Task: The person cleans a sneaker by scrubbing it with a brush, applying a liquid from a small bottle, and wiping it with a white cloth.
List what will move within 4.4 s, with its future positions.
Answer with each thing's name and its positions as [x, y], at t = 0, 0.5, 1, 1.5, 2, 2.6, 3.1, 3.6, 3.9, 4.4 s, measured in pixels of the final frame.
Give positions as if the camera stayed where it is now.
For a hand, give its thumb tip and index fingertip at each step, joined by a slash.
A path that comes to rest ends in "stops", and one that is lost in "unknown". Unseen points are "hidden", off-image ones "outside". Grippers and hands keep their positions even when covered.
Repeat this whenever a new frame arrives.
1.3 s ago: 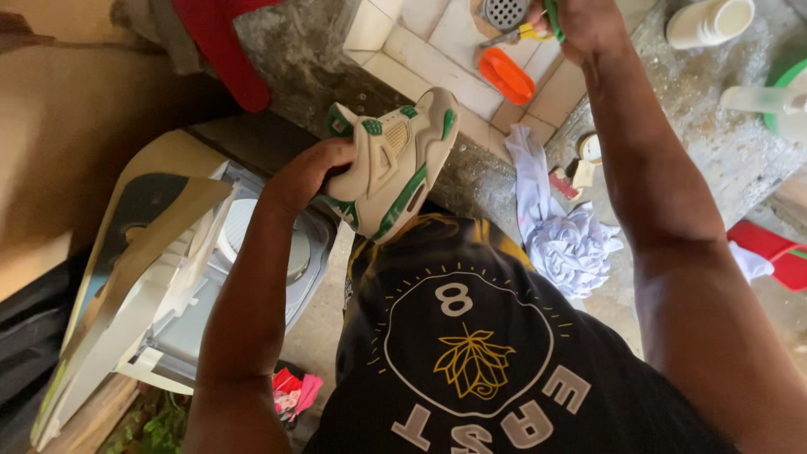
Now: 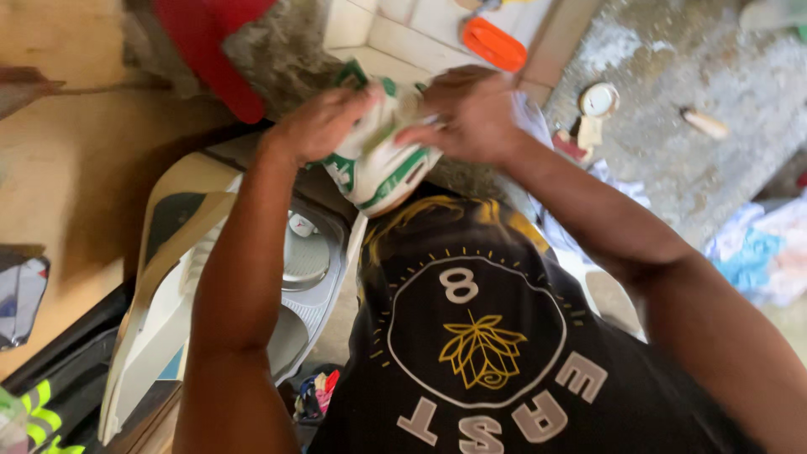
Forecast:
white and green sneaker: [382, 154] [384, 152] [383, 150] [402, 153] [393, 165] [413, 163] [389, 156] [385, 150] [390, 157] [401, 147]
white and green scrub brush: [403, 129] [397, 155] [415, 129] [431, 83] [378, 179] [413, 135] [395, 166] [425, 130] [413, 143] [458, 84]
left hand: [375, 90]/[376, 117] [380, 112]/[383, 134] [346, 89]/[383, 107] [362, 88]/[395, 151] [360, 77]/[402, 137] [389, 61]/[418, 111] [359, 77]/[403, 130] [381, 116]/[385, 142] [386, 136]/[377, 153] [382, 151]/[373, 164]
right hand: [410, 144]/[440, 120] [413, 149]/[447, 123] [423, 137]/[456, 113] [417, 92]/[449, 63] [399, 171]/[433, 129] [421, 147]/[456, 108] [419, 155]/[457, 127] [427, 141]/[462, 116] [427, 133]/[462, 110] [455, 96]/[486, 79]

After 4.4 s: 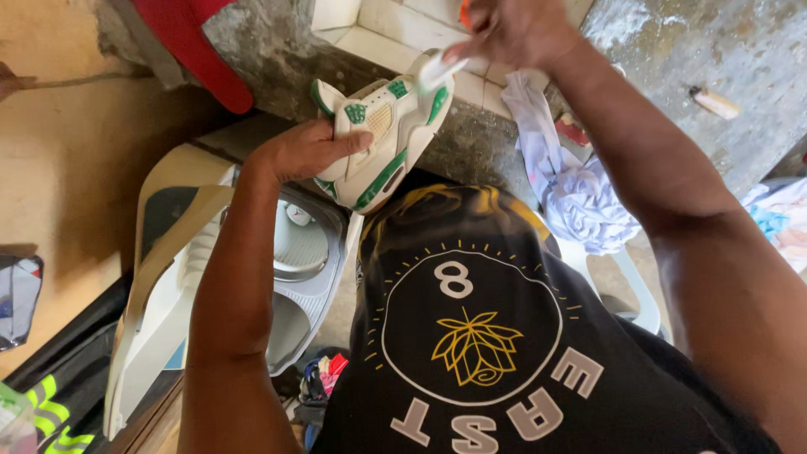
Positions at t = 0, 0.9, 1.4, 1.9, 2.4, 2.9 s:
white and green sneaker: [388, 136] [378, 138] [372, 140] [377, 135] [389, 133] [386, 130]
white and green scrub brush: [445, 64] [427, 69] [385, 124] [400, 101] [416, 79] [416, 123]
left hand: [367, 142]/[361, 155] [337, 115]/[340, 139] [346, 126]/[333, 154] [334, 101]/[356, 115] [345, 98]/[356, 122] [363, 99]/[352, 128]
right hand: [442, 78]/[475, 57] [439, 74]/[469, 65] [401, 112]/[433, 87] [406, 106]/[436, 77] [426, 86]/[450, 59] [440, 103]/[472, 85]

